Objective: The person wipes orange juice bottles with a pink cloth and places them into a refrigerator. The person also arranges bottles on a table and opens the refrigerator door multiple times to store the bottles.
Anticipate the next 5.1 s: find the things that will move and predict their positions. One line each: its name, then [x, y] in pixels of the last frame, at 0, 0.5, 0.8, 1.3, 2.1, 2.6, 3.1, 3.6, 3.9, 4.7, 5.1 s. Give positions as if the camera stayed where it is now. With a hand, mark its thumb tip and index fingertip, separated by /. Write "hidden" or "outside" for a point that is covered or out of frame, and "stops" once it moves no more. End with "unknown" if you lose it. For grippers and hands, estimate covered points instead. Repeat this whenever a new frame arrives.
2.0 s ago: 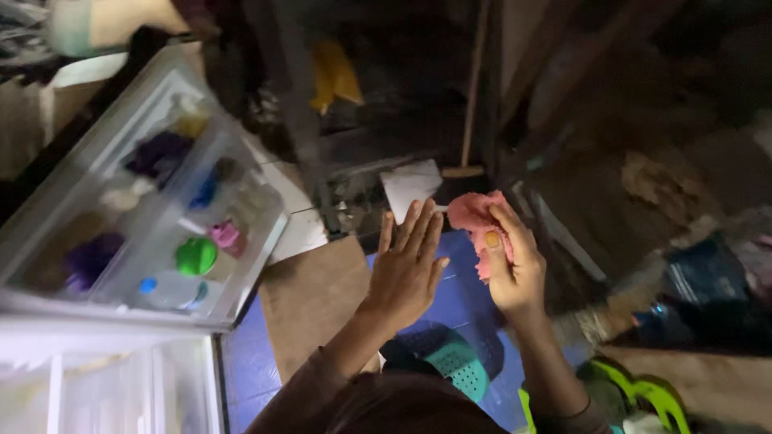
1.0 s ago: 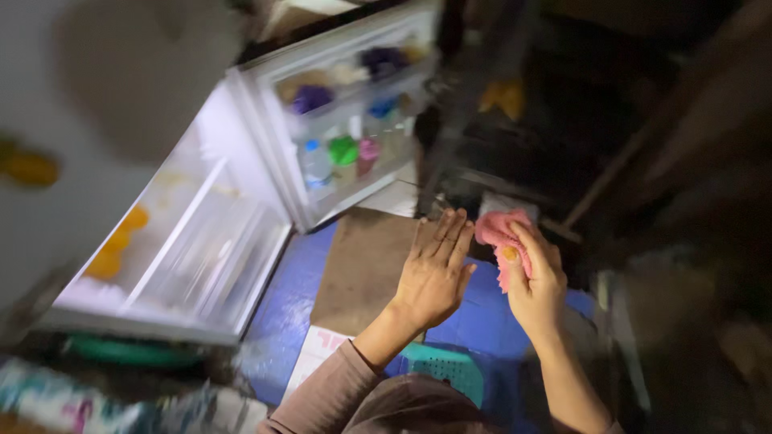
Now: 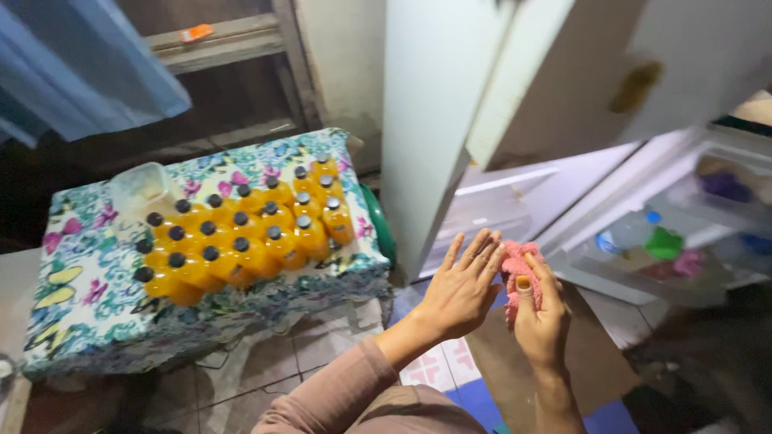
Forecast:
pink and purple cloth: [519, 271] [393, 216] [379, 206] [419, 214] [400, 221] [321, 199] [353, 275] [354, 193] [335, 167] [370, 166] [353, 194]
orange juice bottle with black cap: [314, 239] [314, 239] [314, 239] [307, 234] [298, 240] [308, 221] [324, 233] [325, 201] [347, 201] [367, 173] [350, 224]
left hand: [496, 290]/[501, 246] [369, 232]/[357, 199] [321, 233]/[308, 205] [314, 226]/[312, 217] [299, 226]/[296, 218] [309, 208]/[305, 198] [336, 216]/[334, 193] [360, 204]/[304, 179] [375, 207]/[327, 171] [404, 180]/[342, 163] [358, 220]/[342, 209]
right hand: [523, 278]/[529, 256] [401, 219]/[404, 200] [386, 210]/[387, 193] [429, 219]/[431, 202] [416, 204]/[406, 199] [341, 199]/[331, 188] [344, 220]/[326, 232] [357, 203]/[343, 185] [364, 156]/[338, 154] [385, 169]/[366, 179] [336, 195]/[325, 210]

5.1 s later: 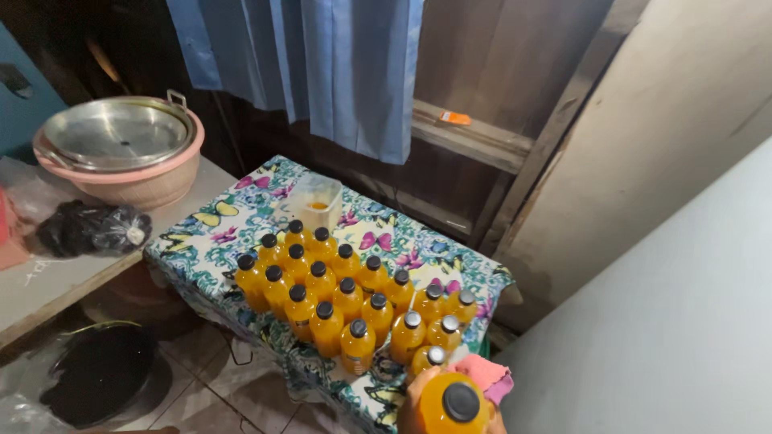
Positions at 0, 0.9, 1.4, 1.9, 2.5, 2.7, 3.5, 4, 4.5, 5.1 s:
pink and purple cloth: [485, 377] outside outside outside outside outside outside outside outside outside
orange juice bottle with black cap: [451, 407] outside outside outside outside outside outside outside outside outside
left hand: [465, 416]/[458, 380] outside outside outside outside outside outside outside outside outside
right hand: [466, 359]/[439, 359] outside outside outside outside outside outside outside outside outside

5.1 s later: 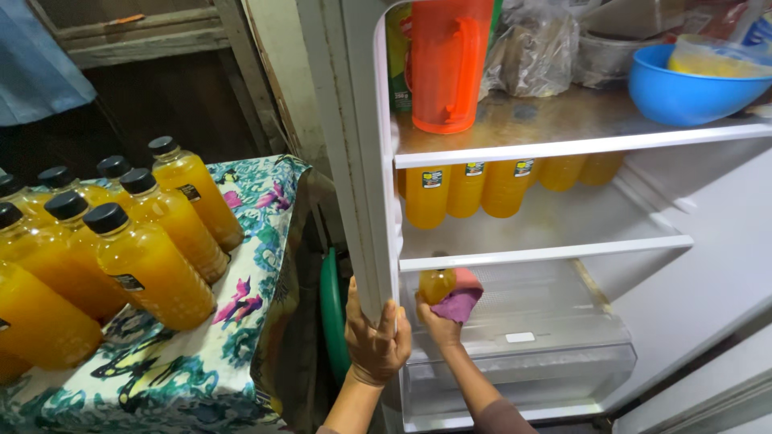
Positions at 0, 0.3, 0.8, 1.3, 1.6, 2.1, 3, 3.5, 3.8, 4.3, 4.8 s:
pink and purple cloth: [458, 295] [446, 284] [442, 286] [440, 280] [444, 281] hidden hidden [447, 283] [479, 386] [445, 426] outside
orange juice bottle with black cap: [437, 282] [425, 266] hidden hidden hidden hidden hidden hidden hidden hidden hidden
orange juice bottle with black cap: [154, 271] [154, 271] [154, 271] [154, 271] [154, 271] [154, 271] [154, 271] [154, 271] [154, 271] [154, 271] [181, 276]
left hand: [398, 311]/[391, 301] [400, 306]/[393, 298] [399, 313]/[395, 306] [405, 312]/[399, 302] [408, 312]/[401, 303] [404, 310]/[397, 300] [397, 311]/[389, 302] [415, 319]/[407, 310] [448, 330]/[445, 322] [253, 350]/[185, 348] [233, 293]/[164, 285]
right hand: [417, 295]/[430, 282] [408, 279]/[419, 273] [411, 266]/[418, 266] [410, 268]/[410, 269] [407, 271]/[407, 270] [423, 264]/[426, 259] [408, 255]/[412, 250] [416, 301]/[417, 295] [457, 365]/[456, 355] [455, 426]/[443, 395] outside

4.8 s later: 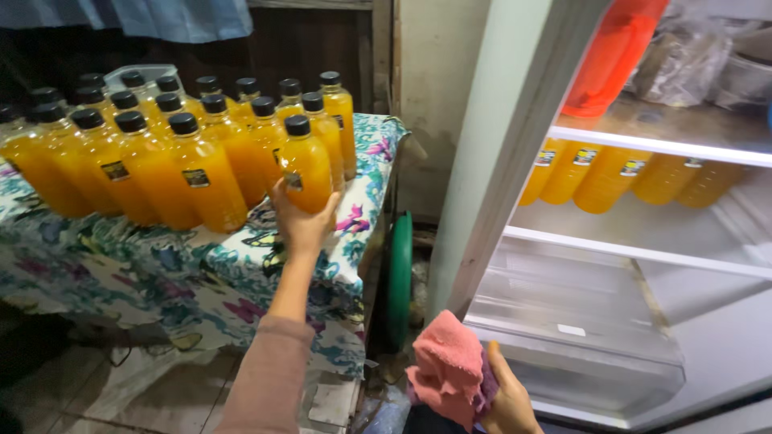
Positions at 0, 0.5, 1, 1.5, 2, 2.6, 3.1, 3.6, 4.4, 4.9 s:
pink and purple cloth: [451, 368] [416, 323] [382, 324] [412, 320] [405, 334] [434, 336] [523, 369] [562, 333] [487, 255] [486, 256]
orange juice bottle with black cap: [306, 169] [369, 290] [383, 371] [380, 364] [352, 346] [391, 336] [481, 354] [530, 316] [480, 218] [481, 221]
left hand: [337, 194]/[291, 174] [385, 323]/[358, 277] [361, 372]/[398, 334] [414, 395]/[394, 330] [380, 371]/[345, 315] [419, 361]/[389, 314] [468, 389]/[470, 319] [503, 237]/[477, 213] [488, 216]/[474, 196] [490, 212]/[476, 191]
right hand: [495, 344]/[452, 338] [369, 356]/[393, 284] [399, 426]/[345, 350] [380, 368]/[383, 326] [405, 340]/[375, 311] [438, 354]/[419, 311] [456, 409]/[487, 312] [501, 325]/[542, 296] [461, 231]/[479, 223] [467, 238]/[478, 228]

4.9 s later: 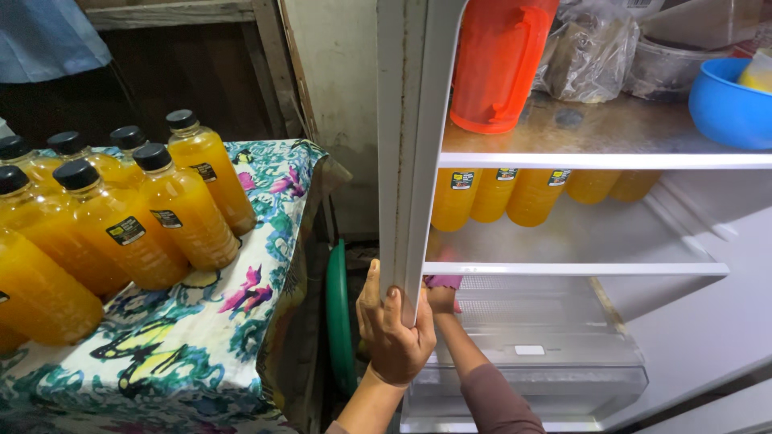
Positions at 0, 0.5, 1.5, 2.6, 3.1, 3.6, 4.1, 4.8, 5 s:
pink and purple cloth: [445, 287] [458, 296] [371, 383] [232, 295] [224, 403] [273, 394] outside outside outside
orange juice bottle with black cap: [121, 229] [121, 229] [121, 229] [108, 254] outside outside outside outside outside
left hand: [422, 289]/[392, 285] [421, 298]/[388, 291] [235, 379]/[220, 367] [157, 256]/[92, 257] outside outside outside outside outside
right hand: [422, 270]/[433, 256] [429, 255]/[438, 246] [361, 369]/[346, 341] [209, 294]/[209, 272] [281, 413]/[223, 344] outside/[238, 403] outside outside outside

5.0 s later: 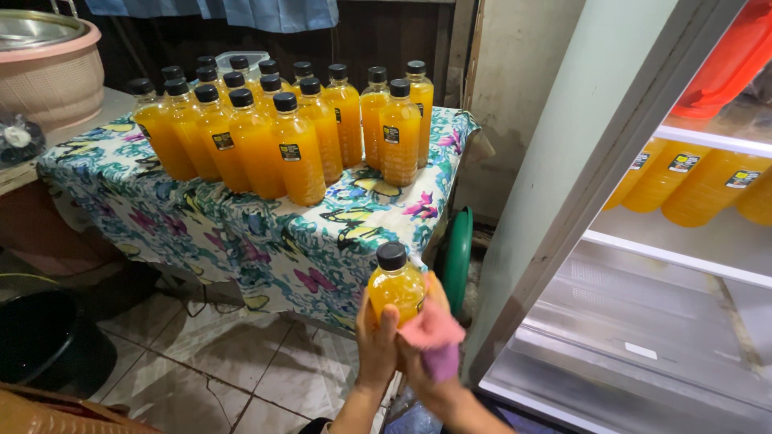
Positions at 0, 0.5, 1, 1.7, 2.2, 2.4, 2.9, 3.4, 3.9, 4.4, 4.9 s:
pink and purple cloth: [434, 335] [439, 276] [458, 290] [426, 362] [453, 332] [466, 310] [492, 345] [617, 337] [596, 286] [565, 260] [564, 278]
orange juice bottle with black cap: [396, 295] [415, 339] [416, 311] [401, 306] [412, 313] [424, 322] [462, 346] [577, 332] [571, 274] hidden hidden
left hand: [389, 307]/[393, 279] [380, 323]/[419, 308] [425, 338]/[403, 283] [419, 308]/[388, 273] [427, 324]/[403, 279] [444, 330]/[415, 285] [448, 351]/[455, 288] [559, 287]/[518, 236] [551, 260]/[533, 229] [549, 256]/[529, 224] [553, 262]/[532, 230]
right hand: [401, 327]/[401, 297] [426, 312]/[403, 273] [410, 286]/[420, 264] [447, 312]/[421, 301] [453, 326]/[421, 327] [468, 315]/[442, 296] [467, 383]/[464, 314] [559, 337]/[585, 306] [552, 277]/[577, 262] [543, 241]/[560, 230] [540, 266]/[548, 257]

